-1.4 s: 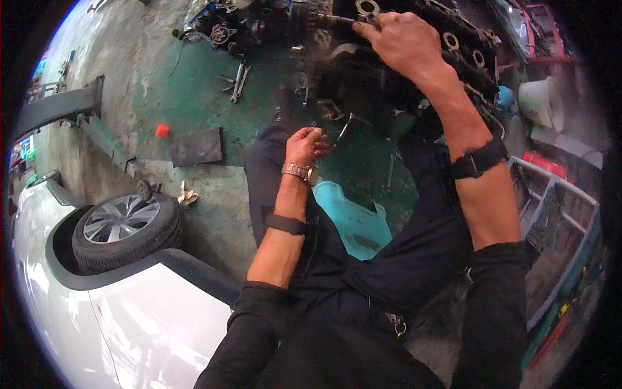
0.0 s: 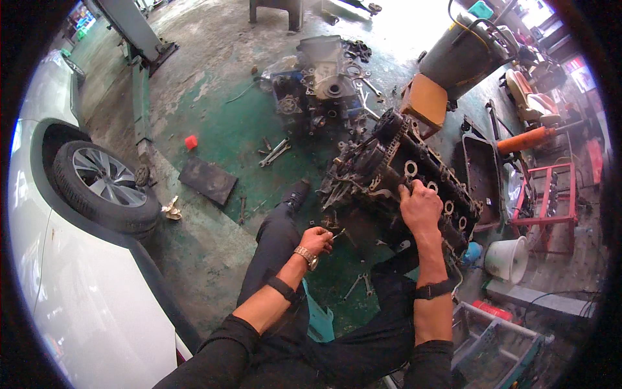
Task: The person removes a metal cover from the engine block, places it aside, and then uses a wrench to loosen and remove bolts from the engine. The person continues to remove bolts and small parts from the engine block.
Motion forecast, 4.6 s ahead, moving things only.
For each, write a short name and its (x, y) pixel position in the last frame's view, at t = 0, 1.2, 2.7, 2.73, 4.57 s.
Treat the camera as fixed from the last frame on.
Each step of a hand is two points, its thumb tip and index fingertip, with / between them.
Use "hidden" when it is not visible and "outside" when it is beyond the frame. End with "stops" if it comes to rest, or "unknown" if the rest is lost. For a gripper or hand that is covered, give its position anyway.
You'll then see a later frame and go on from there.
left hand: (331, 233)/(331, 236) (328, 232)/(328, 236) (355, 230)/(351, 229) (359, 228)/(354, 225) (401, 191)/(397, 180)
right hand: (401, 187)/(413, 191) (399, 188)/(410, 195) (399, 189)/(411, 188) (400, 188)/(412, 188) (427, 189)/(432, 192)

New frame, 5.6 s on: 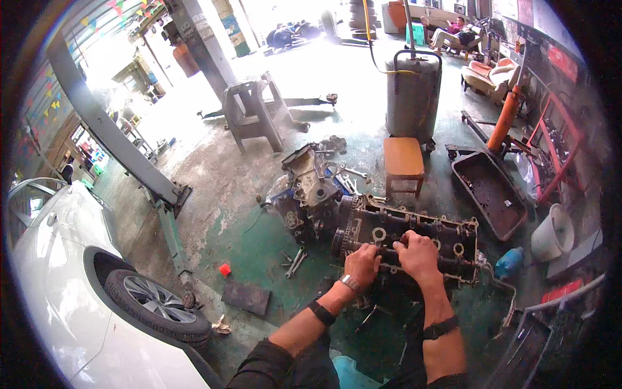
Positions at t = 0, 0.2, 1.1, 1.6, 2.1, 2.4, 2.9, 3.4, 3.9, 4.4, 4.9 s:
left hand: (381, 257)/(375, 252) (382, 255)/(372, 251) (377, 257)/(372, 252) stops
right hand: (396, 244)/(406, 240) (396, 244)/(405, 240) (383, 252)/(391, 249) (381, 254)/(382, 251) (382, 255)/(386, 250) (382, 255)/(386, 251) (379, 256)/(383, 254) stops

